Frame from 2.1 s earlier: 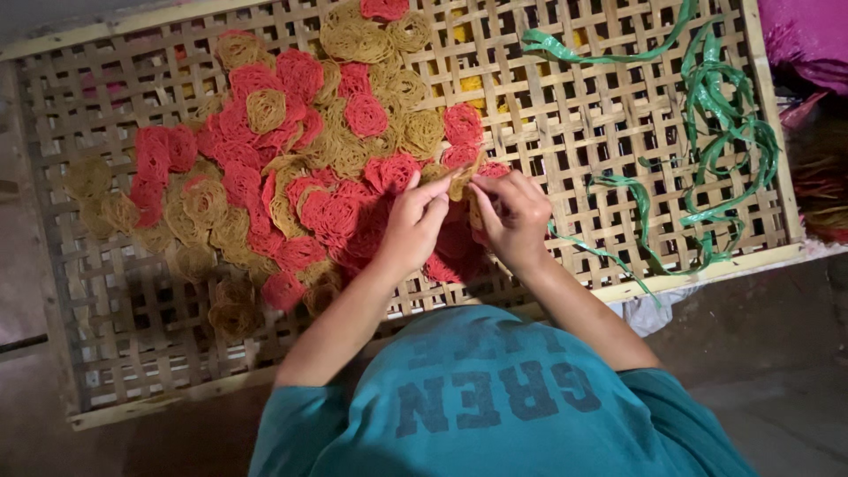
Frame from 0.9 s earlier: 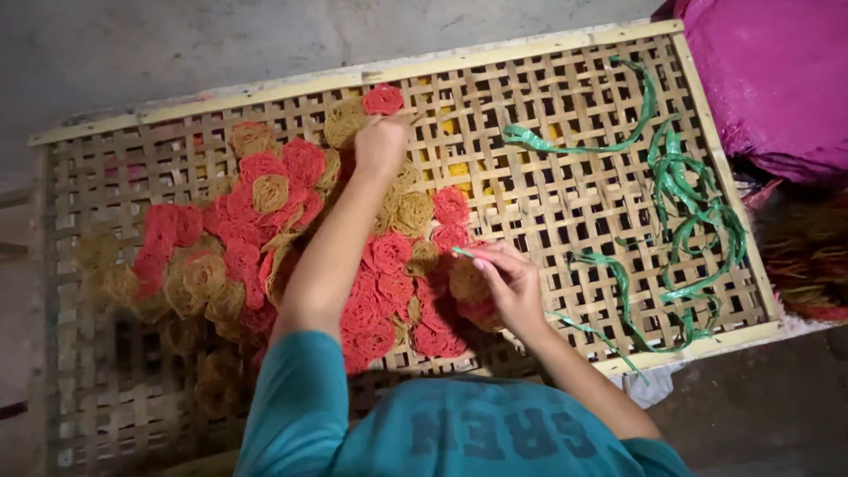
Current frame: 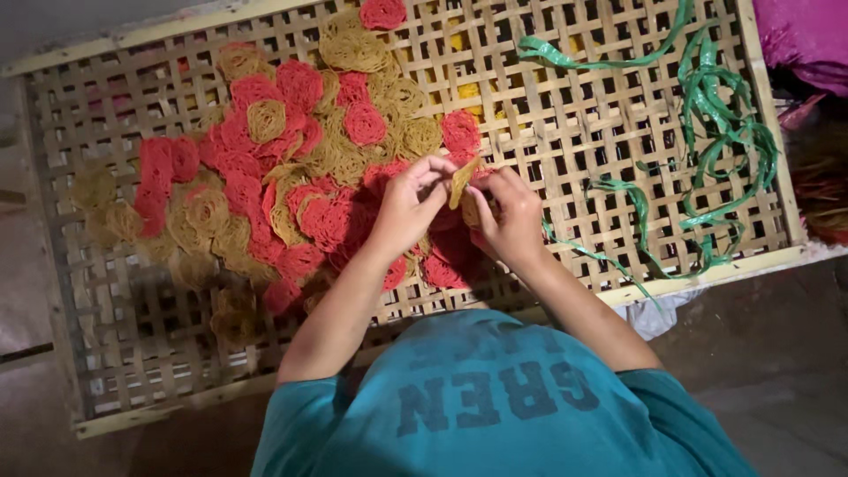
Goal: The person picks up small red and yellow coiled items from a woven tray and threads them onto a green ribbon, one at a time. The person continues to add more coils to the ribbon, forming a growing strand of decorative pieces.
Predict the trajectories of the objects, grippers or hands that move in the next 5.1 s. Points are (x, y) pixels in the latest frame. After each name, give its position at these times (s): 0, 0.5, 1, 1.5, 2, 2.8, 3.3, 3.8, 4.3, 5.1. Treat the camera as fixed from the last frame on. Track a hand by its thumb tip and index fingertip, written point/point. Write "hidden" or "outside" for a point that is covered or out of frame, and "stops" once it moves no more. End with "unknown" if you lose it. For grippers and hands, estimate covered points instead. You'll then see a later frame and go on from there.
green ribbon strung with red and yellow coils: (490, 223) (490, 234) (483, 236) (482, 225) (493, 227) (481, 233) (477, 229) (481, 224) (485, 229) (475, 245)
yellow coil: (462, 182) (480, 211) (467, 214) hidden hidden hidden hidden hidden hidden hidden
yellow coil: hidden hidden (365, 71) (424, 163) (450, 186) (471, 217) (470, 213) hidden hidden hidden
yellow coil: hidden hidden hidden (411, 99) (411, 99) (411, 98) (421, 106) (451, 177) (460, 178) (454, 230)
left hand: (446, 189)/(455, 174) (469, 202)/(485, 189) (386, 95)/(377, 66) (409, 168)/(404, 149) (436, 200)/(448, 174) (419, 114)/(450, 80) (406, 118)/(420, 115) (439, 190)/(441, 156) (446, 189)/(450, 157) (466, 195)/(478, 179)
right hand: (472, 190)/(478, 185) (521, 194)/(522, 162) (502, 200)/(492, 192) (459, 192)/(465, 187) (456, 195)/(464, 187) (503, 197)/(491, 204) (485, 189)/(482, 190) (477, 188)/(479, 188) (483, 190)/(487, 200) (493, 198)/(487, 186)

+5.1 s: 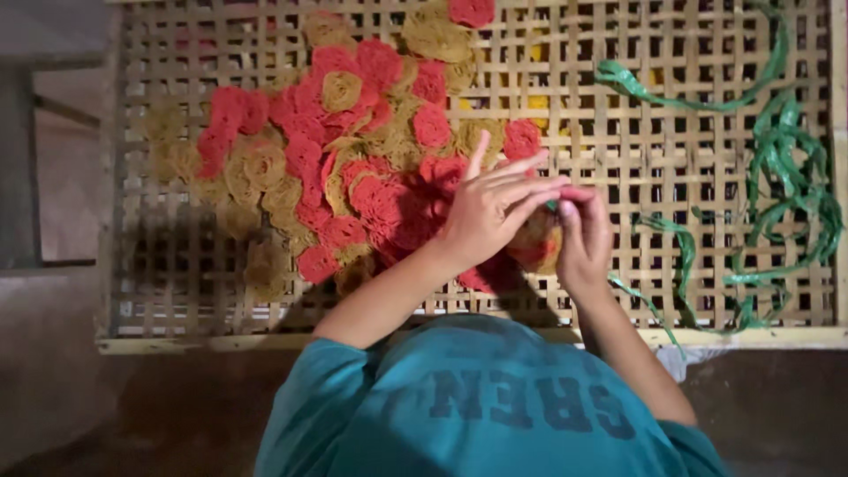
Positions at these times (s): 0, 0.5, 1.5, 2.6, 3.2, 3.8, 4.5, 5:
green ribbon strung with red and yellow coils: (537, 245) (532, 234) (533, 224) (556, 229) (529, 237) (532, 227) (554, 233) (556, 235)
red coil: hidden hidden (476, 163) (523, 184) (523, 205) hidden hidden hidden
red coil: (432, 126) (432, 126) (432, 126) (432, 126) (432, 126) (469, 166) (502, 184) (509, 181)
left hand: (541, 193)/(557, 179) (386, 98)/(390, 68) (468, 160)/(472, 142) (502, 199)/(519, 176) (527, 176)/(538, 164) (451, 151)/(471, 138) (491, 183)/(510, 157) (502, 192)/(516, 160)
right hand: (564, 202)/(559, 189) (547, 188)/(545, 165) (531, 201)/(531, 200) (518, 200)/(528, 187) (538, 198)/(528, 191) (520, 197)/(518, 187) (513, 196)/(516, 192) (513, 197)/(520, 196)

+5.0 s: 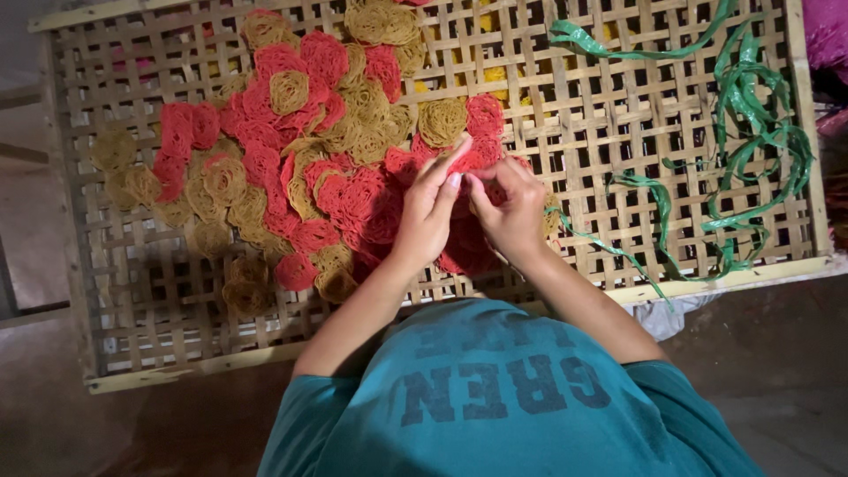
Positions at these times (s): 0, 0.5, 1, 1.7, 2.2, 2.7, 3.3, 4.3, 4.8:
green ribbon strung with red and yellow coils: (519, 212) (524, 210) (527, 207) (501, 203) (506, 202) (522, 205) stops
red coil: (464, 164) (459, 171) (461, 182) (488, 178) hidden hidden hidden hidden hidden
red coil: hidden hidden hidden (421, 189) (438, 162) (461, 168) (465, 169) (470, 174) (470, 188)
left hand: (458, 176)/(467, 141) (452, 181)/(459, 142) (450, 183)/(454, 170) (434, 197)/(449, 163) (423, 158)/(425, 152) (445, 167)/(442, 158) (451, 170)/(445, 156) (453, 189)/(461, 165) (458, 193)/(469, 175)
right hand: (470, 179)/(477, 177) (471, 177)/(467, 160) (476, 182)/(475, 160) (513, 160)/(508, 160) (479, 183)/(481, 177) (476, 182)/(479, 176) (472, 184)/(480, 179) (476, 180)/(485, 178) (483, 192)/(489, 162)

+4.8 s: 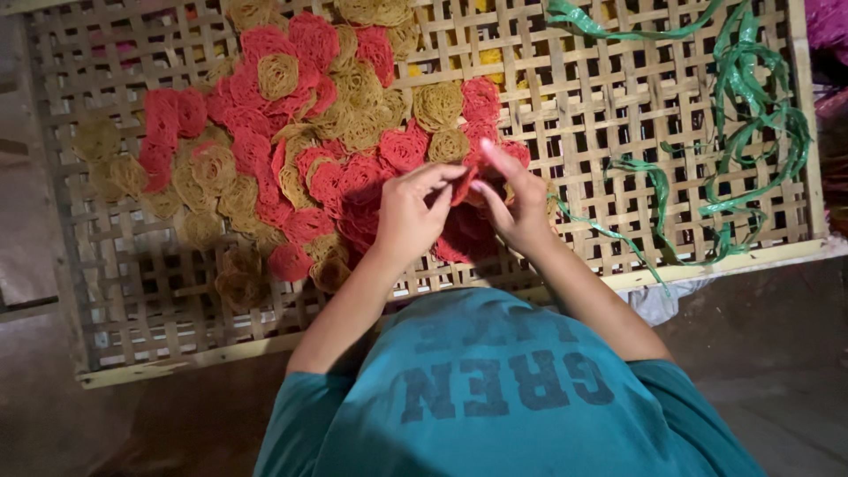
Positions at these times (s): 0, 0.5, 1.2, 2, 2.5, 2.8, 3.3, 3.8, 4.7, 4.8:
green ribbon strung with red and yellow coils: (523, 199) (510, 201) (502, 201) (492, 204) (492, 185) (500, 177) (521, 152) (567, 145) (524, 161) (522, 163)
red coil: (465, 182) (491, 228) (477, 223) (476, 192) (468, 174) (486, 166) (459, 148) (558, 134) hidden hidden
left hand: (452, 186)/(463, 168) (472, 230)/(477, 215) (466, 226)/(461, 218) (460, 160)/(465, 139) (461, 169)/(469, 166) (492, 140)/(504, 142) (401, 119)/(423, 128) (490, 14)/(519, 34) (458, 178)/(460, 179) (458, 177)/(457, 174)
right hand: (478, 185)/(484, 154) (494, 233)/(504, 230) (483, 231)/(482, 235) (478, 173)/(469, 162) (565, 199)/(574, 184) (558, 189)/(559, 193) (627, 128)/(625, 128) (575, 143)/(564, 141) (458, 165)/(449, 156) (446, 160)/(439, 163)

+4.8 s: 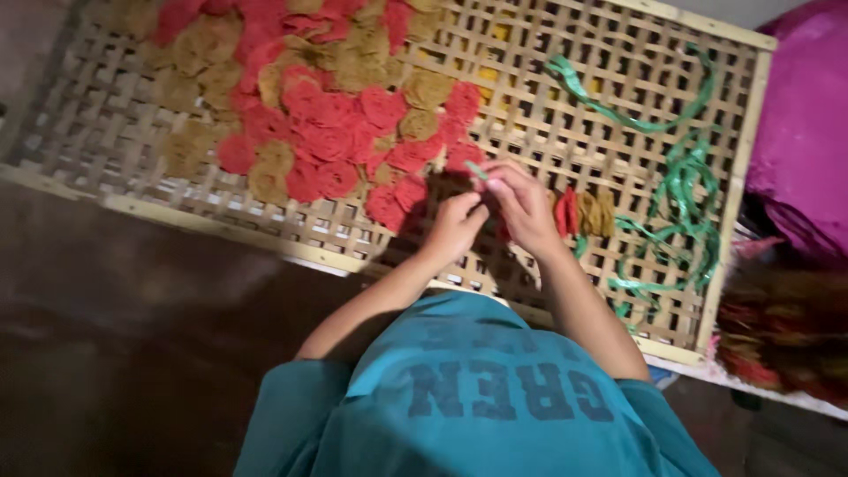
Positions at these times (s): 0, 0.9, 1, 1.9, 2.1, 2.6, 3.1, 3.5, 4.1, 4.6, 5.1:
green ribbon strung with red and yellow coils: (563, 212) (577, 202) (579, 203) (579, 204) (580, 204) (579, 199) (577, 196) (577, 197) (580, 194) (580, 192) (582, 200)
yellow coil: (427, 90) (438, 90) (449, 106) (474, 155) (475, 155) (481, 163) (475, 157) (478, 154) (481, 158) (494, 181) (486, 194)
left hand: (490, 202)/(490, 199) (434, 113)/(437, 91) (440, 121)/(446, 111) (464, 191)/(464, 171) (468, 193)/(465, 168) (466, 188)/(472, 171) (454, 186)/(461, 168) (462, 191)/(467, 173) (460, 190)/(469, 173) (479, 198)/(482, 193) (475, 189)/(480, 184)
right hand: (496, 181)/(487, 181) (495, 162)/(493, 162) (491, 167)/(492, 166) (483, 185)/(485, 185) (482, 184)/(486, 185) (483, 188)/(489, 184) (483, 191)/(489, 188) (480, 190)/(485, 188) (482, 183)/(488, 183) (500, 193)/(516, 176) (501, 217)/(505, 209)

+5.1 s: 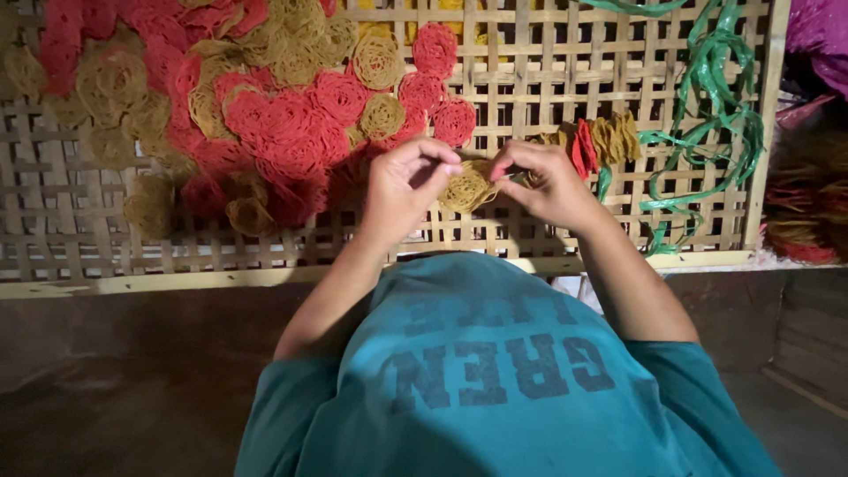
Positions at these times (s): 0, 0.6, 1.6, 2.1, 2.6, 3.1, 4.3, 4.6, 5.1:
yellow coil: (466, 187) (444, 171) (464, 168) (462, 166) (466, 168) (467, 187) (496, 153) (496, 155) hidden
left hand: (453, 167)/(458, 161) (440, 174)/(441, 151) (468, 198)/(451, 138) (472, 194)/(454, 135) (475, 195)/(460, 137) (452, 191)/(464, 163) (429, 131)/(433, 133) (475, 184)/(477, 176) (387, 78)/(351, 34)
right hand: (490, 187)/(492, 179) (498, 170)/(496, 161) (477, 174)/(483, 170) (473, 176)/(476, 160) (476, 174)/(487, 169) (473, 190)/(480, 154) (641, 152)/(643, 144) (509, 198)/(517, 155) (492, 156)/(491, 158)

